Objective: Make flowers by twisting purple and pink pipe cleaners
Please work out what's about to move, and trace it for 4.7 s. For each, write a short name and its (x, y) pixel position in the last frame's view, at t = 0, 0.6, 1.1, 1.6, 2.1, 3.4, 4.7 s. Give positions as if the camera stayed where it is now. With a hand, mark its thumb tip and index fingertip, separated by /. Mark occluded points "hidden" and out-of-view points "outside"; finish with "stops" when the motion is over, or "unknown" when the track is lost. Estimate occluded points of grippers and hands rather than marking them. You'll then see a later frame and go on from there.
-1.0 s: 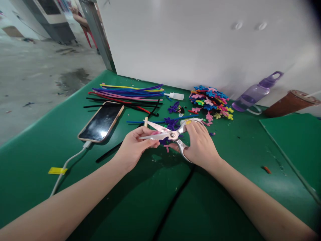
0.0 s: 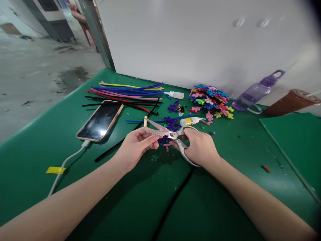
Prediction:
silver scissors: (172, 135) (172, 135) (170, 136) (171, 138) (171, 136) (175, 129) (171, 137)
right hand: (178, 142)/(184, 139) (175, 142)/(185, 140) (170, 149)/(181, 139) (171, 146)/(185, 143) (169, 150)/(181, 137) (173, 141)/(183, 129) (172, 146)/(182, 139)

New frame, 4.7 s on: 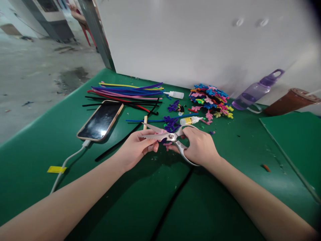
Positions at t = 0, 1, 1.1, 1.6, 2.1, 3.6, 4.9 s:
left hand: (159, 138)/(163, 134) (157, 138)/(154, 133) (157, 138)/(154, 133) (159, 138)/(153, 136) (160, 138)/(152, 137) (156, 135)/(157, 134) (157, 133)/(158, 139)

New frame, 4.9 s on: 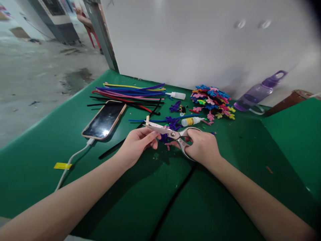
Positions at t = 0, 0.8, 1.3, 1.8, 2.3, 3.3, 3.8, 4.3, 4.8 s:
silver scissors: (174, 135) (173, 134) (173, 135) (174, 135) (178, 129) (172, 135) (172, 136) stops
left hand: (159, 132)/(160, 138) (158, 135)/(161, 132) (159, 135)/(162, 135) (159, 135)/(160, 139) (159, 134)/(156, 133) (161, 138)/(151, 136) (160, 137)/(152, 136) (161, 137)/(154, 134) (159, 135)/(157, 130)
right hand: (177, 140)/(188, 142) (173, 144)/(183, 134) (173, 144)/(183, 136) (176, 143)/(188, 142) (174, 141)/(186, 132) (171, 145)/(183, 140) (173, 144)/(186, 142) (176, 142)/(188, 142) (171, 146)/(185, 136)

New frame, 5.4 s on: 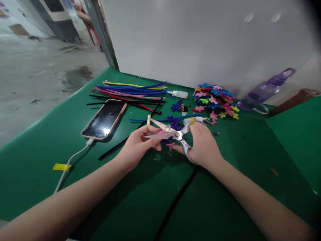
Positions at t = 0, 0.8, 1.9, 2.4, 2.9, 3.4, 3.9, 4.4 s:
left hand: (163, 139)/(160, 134) (164, 139)/(163, 138) (165, 141)/(161, 141) (162, 137)/(160, 135) (161, 138)/(157, 135) (163, 138)/(160, 139) (163, 138)/(160, 138) (161, 137)/(157, 136)
right hand: (175, 144)/(187, 135) (178, 142)/(187, 136) (175, 144)/(186, 138) (176, 141)/(188, 135) (174, 144)/(186, 137) (175, 144)/(187, 138) (176, 144)/(189, 141) (171, 150)/(184, 138)

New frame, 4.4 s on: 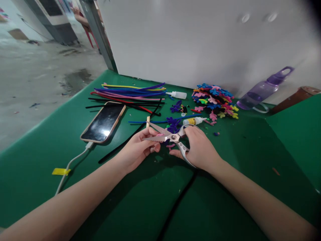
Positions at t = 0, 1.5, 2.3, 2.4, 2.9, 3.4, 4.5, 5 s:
left hand: (160, 139)/(156, 138) (162, 142)/(161, 137) (162, 139)/(163, 136) (162, 139)/(163, 137) (162, 142)/(163, 137) (161, 140)/(164, 137) (160, 137)/(159, 132) (161, 138)/(159, 134)
right hand: (171, 152)/(184, 140) (171, 153)/(183, 139) (171, 153)/(181, 135) (170, 153)/(181, 135) (170, 153)/(183, 142) (172, 150)/(186, 143) (174, 146)/(184, 135) (173, 147)/(184, 136)

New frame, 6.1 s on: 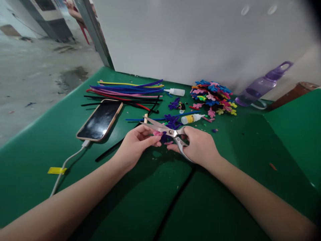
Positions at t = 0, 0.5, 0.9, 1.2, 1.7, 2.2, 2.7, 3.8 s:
silver scissors: (172, 133) (173, 132) (172, 134) (172, 133) (171, 134) (172, 134) (173, 134) (202, 111)
small pink pipe cleaner flower: (157, 134) (157, 131) (159, 134) (159, 134) (158, 134) (158, 136) (158, 137) (147, 122)
left hand: (161, 138)/(158, 132) (158, 134)/(159, 131) (158, 135)/(161, 133) (157, 132)/(161, 132) (158, 135)/(161, 136) (157, 135)/(161, 134) (157, 135)/(158, 139) (149, 124)/(148, 122)
right hand: (171, 144)/(182, 138) (171, 145)/(182, 134) (171, 145)/(182, 133) (171, 145)/(181, 131) (171, 146)/(181, 133) (171, 144)/(182, 135) (173, 142)/(187, 142) (209, 121)/(216, 120)

